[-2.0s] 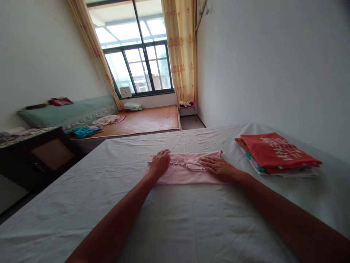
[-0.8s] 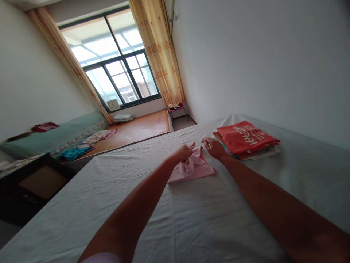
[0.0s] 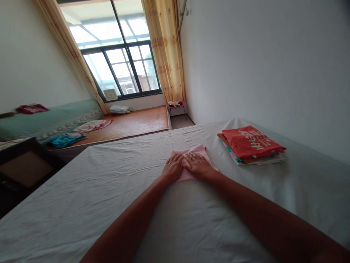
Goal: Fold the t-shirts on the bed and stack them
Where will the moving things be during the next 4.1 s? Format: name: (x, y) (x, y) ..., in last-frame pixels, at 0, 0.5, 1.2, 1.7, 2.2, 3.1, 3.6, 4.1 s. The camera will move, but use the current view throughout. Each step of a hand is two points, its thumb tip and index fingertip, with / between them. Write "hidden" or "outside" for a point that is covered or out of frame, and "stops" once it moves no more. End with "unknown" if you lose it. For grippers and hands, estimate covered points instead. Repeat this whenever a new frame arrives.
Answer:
pink t-shirt: (191, 164) (187, 166) (188, 166) (186, 166) (244, 140) stops
left hand: (183, 165)/(185, 157) (178, 161)/(175, 155) (178, 162)/(176, 156) (172, 158)/(172, 154) (174, 159)/(173, 155) (177, 163)/(177, 159) stops
right hand: (184, 167)/(184, 157) (197, 158)/(195, 150) (197, 156)/(198, 145) (193, 154)/(192, 154) (256, 136)/(257, 135) (240, 142)/(239, 135) (269, 139)/(270, 141) (261, 142)/(259, 146)

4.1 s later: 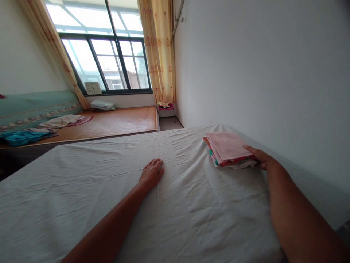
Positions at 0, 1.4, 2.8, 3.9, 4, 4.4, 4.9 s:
pink t-shirt: (229, 146) (153, 164) hidden hidden hidden hidden hidden
red t-shirt with white lettering: hidden (158, 196) (40, 204) (13, 194) outside outside outside
orange t-shirt: hidden hidden hidden (14, 232) (14, 232) (14, 232) (45, 215)
white t-shirt with cartoon cat print: hidden (170, 140) (8, 168) (3, 216) stops
left hand: (163, 168)/(164, 162) (157, 155)/(159, 149) unknown
right hand: (241, 148)/(239, 152) (169, 151)/(170, 138) (92, 107)/(99, 116) (95, 176)/(98, 176) (85, 158)/(87, 157) (93, 120)/(99, 118) unknown

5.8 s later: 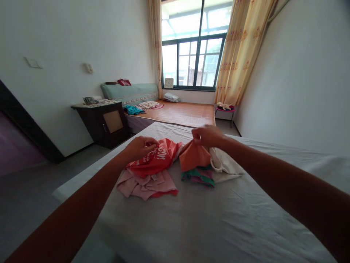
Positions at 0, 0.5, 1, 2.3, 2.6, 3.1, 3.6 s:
red t-shirt with white lettering: (155, 159) (134, 163) stops
orange t-shirt: (194, 155) (187, 134) (177, 146) hidden hidden hidden hidden
green and pink striped t-shirt: (199, 176) (199, 176) (200, 168) (171, 154) (159, 147) stops
white t-shirt with cartoon cat print: (224, 165) (224, 165) (224, 165) (222, 161) (213, 137) (203, 117) hidden
left hand: (157, 147)/(159, 147) (163, 138)/(162, 143) (193, 168)/(192, 169) (159, 126)/(160, 123) (187, 148)/(192, 149) (196, 188)/(199, 190) unknown
right hand: (198, 138)/(198, 138) (195, 108)/(198, 107) (190, 129)/(187, 122) (218, 152)/(216, 150) (217, 113)/(218, 115) (217, 92)/(217, 94) (221, 142)/(216, 134)

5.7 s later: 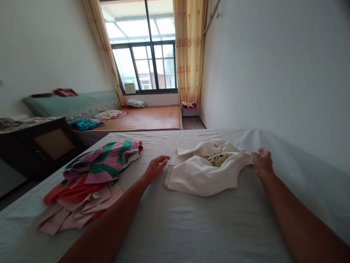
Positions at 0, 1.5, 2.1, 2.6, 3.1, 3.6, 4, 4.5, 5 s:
white t-shirt with cartoon cat print: (208, 167) (192, 161) (199, 167) (207, 175) (199, 167) (208, 121) (198, 177) (198, 177) (196, 181)
left hand: (169, 160)/(171, 160) (158, 161)/(158, 157) (157, 174)/(161, 167) (141, 179)/(143, 180) unknown
right hand: (251, 151)/(255, 148) (227, 156)/(223, 154) (236, 167)/(231, 164) (268, 155)/(258, 157) (233, 143)/(235, 144) (265, 105)/(262, 103) (266, 187)/(255, 179) (263, 189)/(256, 192) (232, 144)/(232, 142)

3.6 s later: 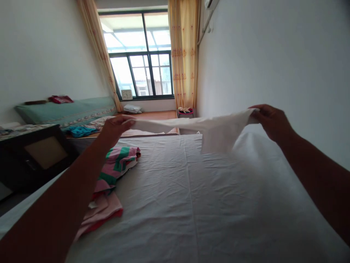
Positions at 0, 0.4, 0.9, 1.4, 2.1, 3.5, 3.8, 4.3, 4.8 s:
white t-shirt with cartoon cat print: (202, 128) (195, 182) (195, 182) (194, 185) (192, 177) (191, 181) (189, 175) (192, 177) (190, 168)
left hand: (134, 124)/(134, 122) (132, 216)/(142, 205) (146, 195)/(148, 197) (163, 149)/(162, 148) (161, 141)/(161, 138) (162, 172)/(164, 164) (168, 187)/(175, 174) (164, 221)/(172, 209) (168, 186)/(170, 186)
right hand: (251, 113)/(249, 111) (258, 189)/(248, 182) (256, 191)/(250, 194) (227, 149)/(227, 146) (212, 138)/(211, 133) (229, 164)/(225, 158) (202, 179)/(194, 170) (253, 192)/(242, 187) (239, 172)/(236, 174)

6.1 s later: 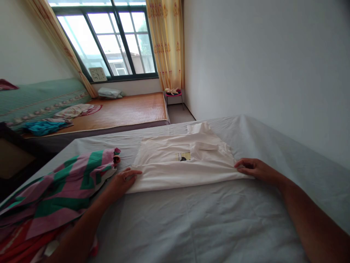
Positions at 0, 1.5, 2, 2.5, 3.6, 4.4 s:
white t-shirt with cartoon cat print: (183, 161) (182, 161) (181, 160) (185, 159) (176, 160) (183, 163)
left hand: (138, 177)/(141, 173) (147, 180)/(148, 167) (145, 179)/(147, 167) (165, 168)/(169, 166) (198, 174)/(202, 162) (145, 140)/(146, 136)
right hand: (239, 171)/(236, 169) (227, 167)/(223, 156) (214, 143)/(212, 142) (237, 146)/(230, 145) (211, 157)/(208, 148) (203, 124)/(205, 127)

